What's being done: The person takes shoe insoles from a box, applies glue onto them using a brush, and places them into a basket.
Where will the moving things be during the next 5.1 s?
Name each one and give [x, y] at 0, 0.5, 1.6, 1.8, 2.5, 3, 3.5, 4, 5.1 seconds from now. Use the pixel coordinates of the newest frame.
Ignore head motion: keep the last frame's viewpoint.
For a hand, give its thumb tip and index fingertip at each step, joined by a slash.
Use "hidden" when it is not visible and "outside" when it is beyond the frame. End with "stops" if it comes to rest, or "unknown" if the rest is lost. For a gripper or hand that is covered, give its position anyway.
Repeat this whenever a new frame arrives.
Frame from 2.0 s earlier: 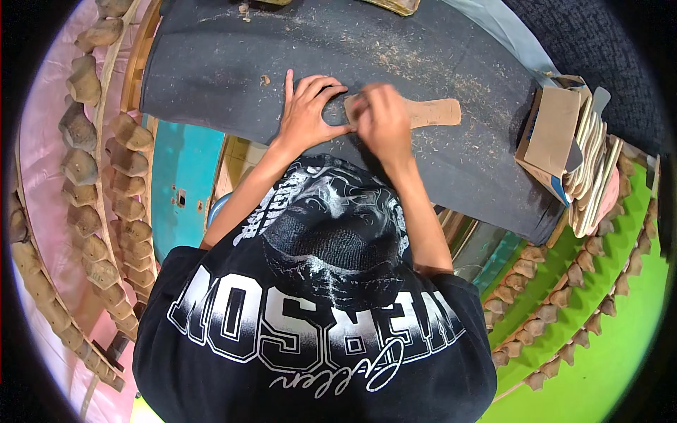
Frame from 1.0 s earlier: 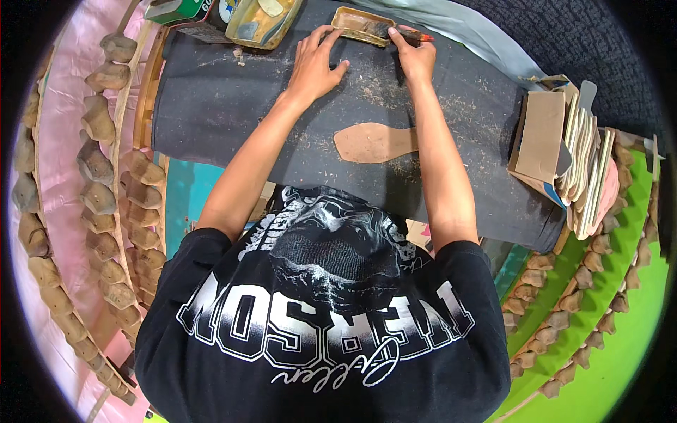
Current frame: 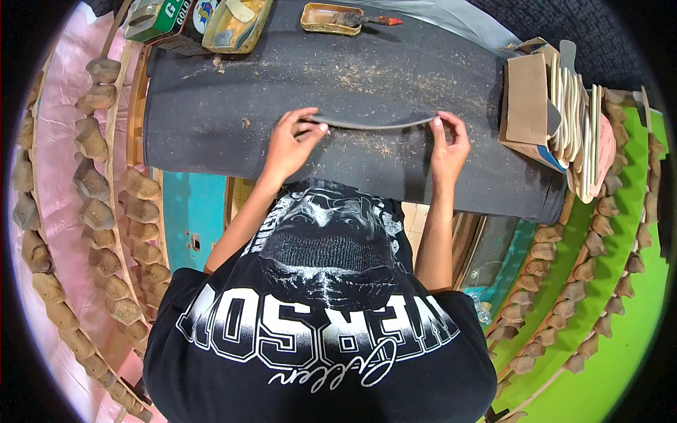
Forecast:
tan and grey insole: [376, 125] [346, 125] [279, 264] [279, 278] [279, 297] [272, 288] [270, 281] [266, 277] [256, 305]
left hand: [326, 131]/[316, 114] [288, 132]/[281, 117] [279, 271]/[282, 261] [286, 281]/[285, 270] [289, 296]/[285, 290] [282, 288]/[279, 282] [281, 281]/[278, 275] [279, 277]/[276, 271] [277, 279]/[284, 272]
right hand: [432, 122]/[439, 111] [410, 136]/[421, 118] [327, 250]/[323, 236] [323, 269]/[318, 256] [314, 298]/[308, 287] [299, 289]/[293, 282] [298, 282]/[291, 275] [295, 275]/[289, 269] [309, 273]/[311, 269]

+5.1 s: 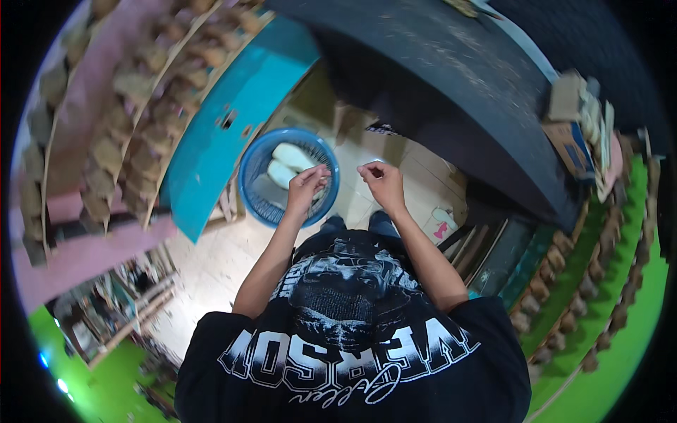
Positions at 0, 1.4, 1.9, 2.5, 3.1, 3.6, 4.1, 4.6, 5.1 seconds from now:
red-handled glue brush: [485, 13] [485, 13] [485, 13] [485, 13] [485, 13] [485, 13] [485, 13] [484, 10] outside
pink printed insole with pale green back: hidden [615, 141] [616, 144] [612, 141] [599, 117] [476, 62] [453, 51] stops
left hand: [319, 167]/[326, 169] [562, 130]/[566, 129] [612, 120]/[615, 115] [606, 103]/[610, 108] [578, 84]/[577, 70] [441, 45]/[438, 42] [422, 39]/[417, 31] [447, 27]/outside [445, 29]/[447, 1]
right hand: [361, 172]/[363, 170] [554, 152]/[557, 149] [608, 174]/[611, 171] [604, 162]/[609, 159] [598, 147]/[603, 144] [497, 84]/[498, 80] [476, 70]/[481, 68] [479, 16]/[484, 17] outside

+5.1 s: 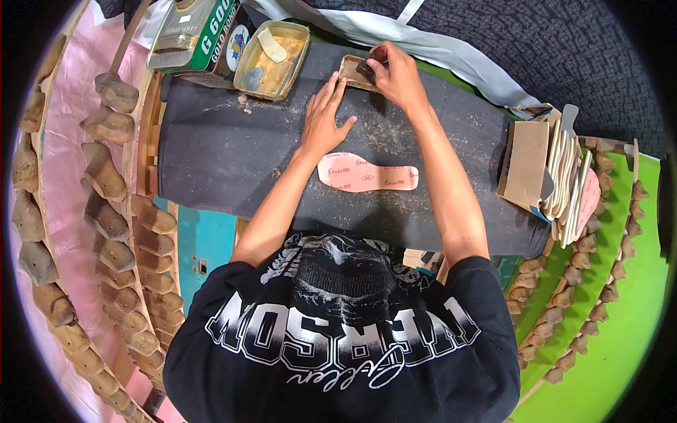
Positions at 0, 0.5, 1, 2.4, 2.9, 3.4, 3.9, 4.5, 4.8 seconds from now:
red-handled glue brush: [373, 63] [393, 129] [384, 167] [445, 186] [400, 166] [426, 165] [442, 167] [436, 169] [438, 148]
left hand: [353, 119]/[343, 76] [338, 121]/[332, 99] [337, 188]/[332, 150] [334, 189]/[327, 151] unknown
right hand: [370, 60]/[374, 53] [390, 121]/[391, 116] [375, 161]/[385, 155] [433, 176]/[443, 175] [387, 159]/[402, 152] [413, 157]/[429, 152] [429, 157]/[443, 154] [427, 163]/[440, 157] [424, 138]/[439, 133]

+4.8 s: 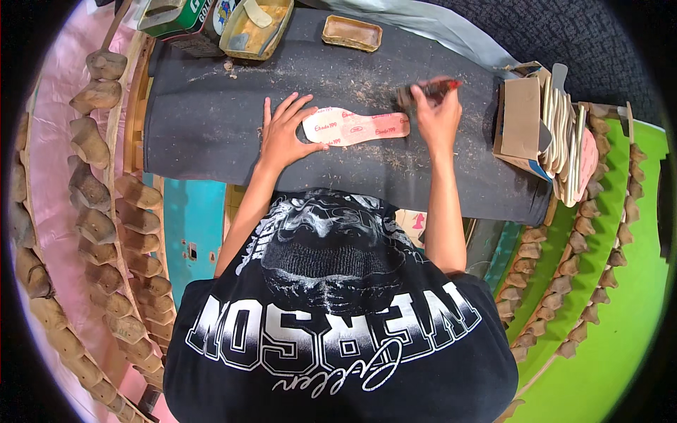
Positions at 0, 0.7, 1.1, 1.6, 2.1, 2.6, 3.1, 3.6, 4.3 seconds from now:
red-handled glue brush: [427, 92] [373, 22] [431, 96] [426, 129] [423, 135] [425, 126] [431, 104] [435, 110] [386, 25]
right hand: [413, 90]/[428, 84] [367, 26]/[378, 14] [419, 94]/[429, 89] [415, 125]/[423, 122] [413, 134]/[422, 130] [416, 121]/[424, 119] [417, 102]/[428, 99] [420, 107]/[430, 104] [376, 26]/[387, 20]

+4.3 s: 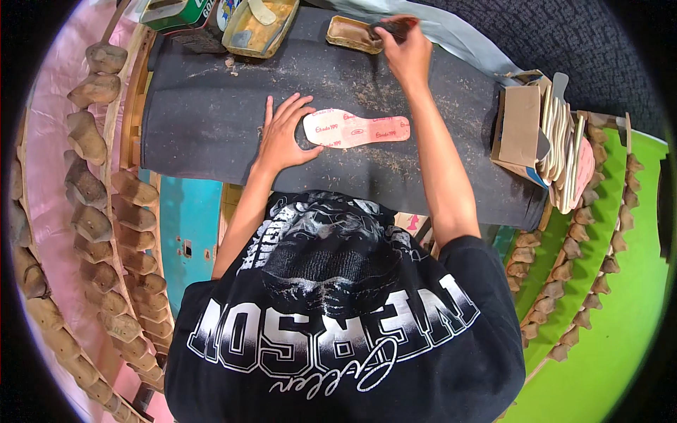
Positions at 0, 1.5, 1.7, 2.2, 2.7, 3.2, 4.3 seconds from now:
red-handled glue brush: [391, 29] [370, 115] [371, 104] [343, 101] [334, 107] [336, 109] [388, 46]
left hand: [319, 148]/[314, 111] [323, 142]/[319, 109] [323, 141]/[315, 110] [321, 142]/[316, 112] [322, 142]/[317, 111] [323, 141]/[317, 110] [321, 132]/[312, 103]
right hand: [381, 29]/[393, 23] [359, 119]/[367, 108] [354, 113]/[364, 102] [338, 112]/[344, 101] [331, 111]/[338, 97] [332, 110]/[338, 97] [369, 47]/[380, 40]

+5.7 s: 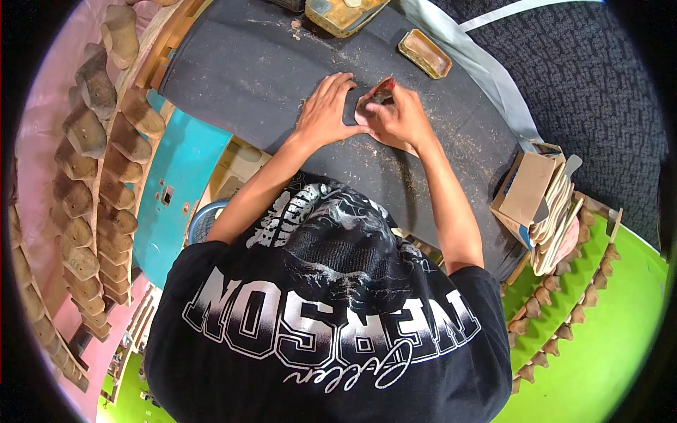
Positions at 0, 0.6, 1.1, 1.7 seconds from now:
red-handled glue brush: [377, 95] [370, 94] [371, 98] [390, 87]
right hand: [372, 104]/[377, 91] [365, 107]/[367, 93] [367, 105]/[372, 91] [380, 87]/[397, 84]

